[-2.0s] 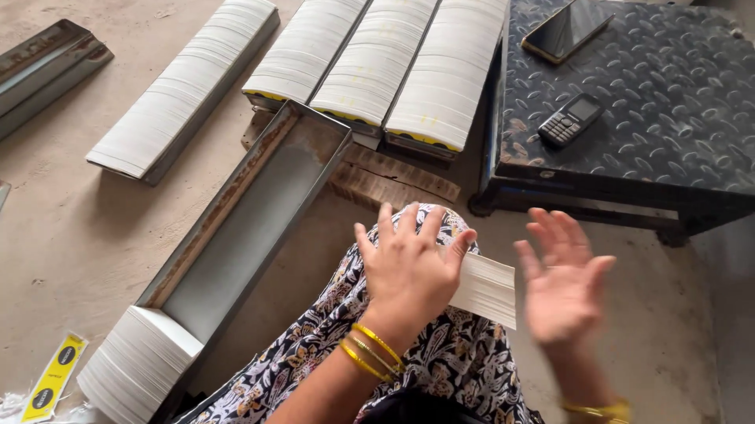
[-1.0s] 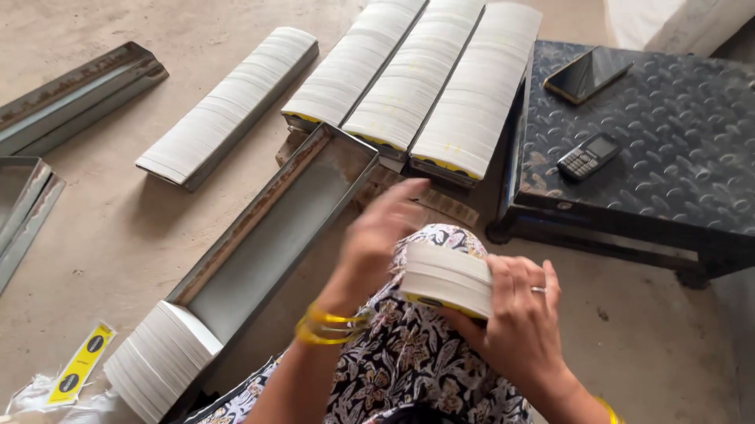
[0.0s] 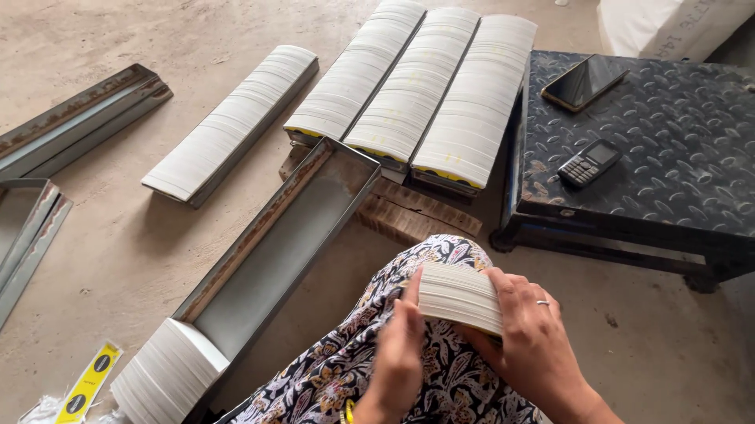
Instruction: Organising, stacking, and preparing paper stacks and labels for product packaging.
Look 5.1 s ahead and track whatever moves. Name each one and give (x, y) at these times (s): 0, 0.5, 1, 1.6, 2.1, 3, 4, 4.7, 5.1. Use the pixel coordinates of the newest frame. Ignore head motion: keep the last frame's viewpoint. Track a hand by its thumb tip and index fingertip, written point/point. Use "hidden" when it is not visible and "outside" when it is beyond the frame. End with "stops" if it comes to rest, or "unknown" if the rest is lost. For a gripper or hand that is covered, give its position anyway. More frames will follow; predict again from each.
stack of white-edged yellow paper labels: (466, 299) (480, 299) (480, 307) (387, 292) (176, 329) (184, 344) (194, 337) (193, 347) (193, 347)
left hand: (404, 302)/(417, 269) (491, 269)/(469, 230) (481, 325)/(464, 260) (355, 315)/(362, 268) (128, 376)/(91, 363) (184, 387)/(154, 353) (217, 360)/(169, 327) outside outside
right hand: (464, 326)/(492, 270) (471, 329)/(504, 274) (470, 331)/(505, 280) (400, 323)/(407, 259) (165, 351)/(195, 309) (200, 336)/(197, 315) (227, 330)/(195, 309) (220, 332)/(203, 311) (215, 327)/(205, 312)

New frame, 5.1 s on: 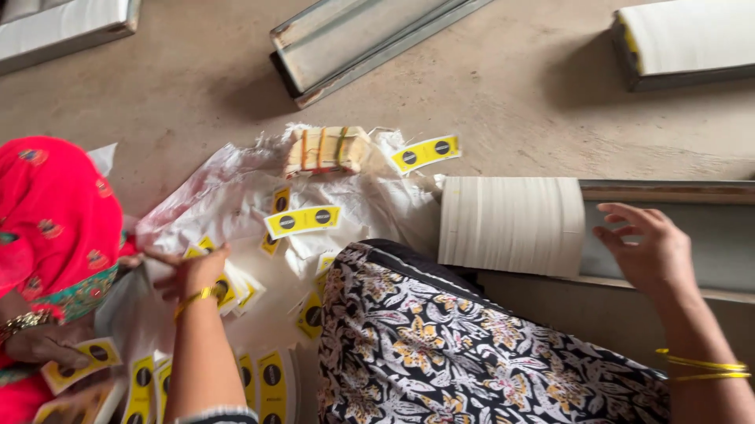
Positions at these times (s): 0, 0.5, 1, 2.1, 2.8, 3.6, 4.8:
stack of white-edged yellow paper labels: (224, 283) (220, 279) (219, 262) outside outside outside outside
left hand: (230, 246)/(141, 254) (241, 267)/(156, 268) (235, 270)/(195, 238) outside outside outside outside
right hand: (597, 232)/(603, 208) (582, 237)/(590, 212) (595, 236)/(606, 209) outside outside outside outside

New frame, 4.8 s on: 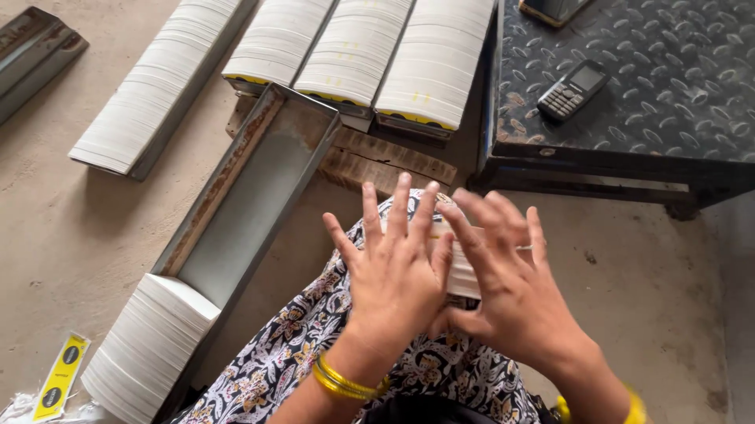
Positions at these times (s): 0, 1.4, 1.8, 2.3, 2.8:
stack of white-edged yellow paper labels: (454, 257) (440, 262) (443, 265) (442, 263) (469, 260)
left hand: (447, 236)/(429, 184) (362, 271)/(387, 223) (380, 229)/(398, 177) (418, 219)/(379, 147) (510, 243)/(469, 190)
right hand: (422, 312)/(457, 202) (436, 295)/(445, 218) (430, 293)/(443, 225) (441, 291)/(440, 222) (460, 290)/(468, 219)

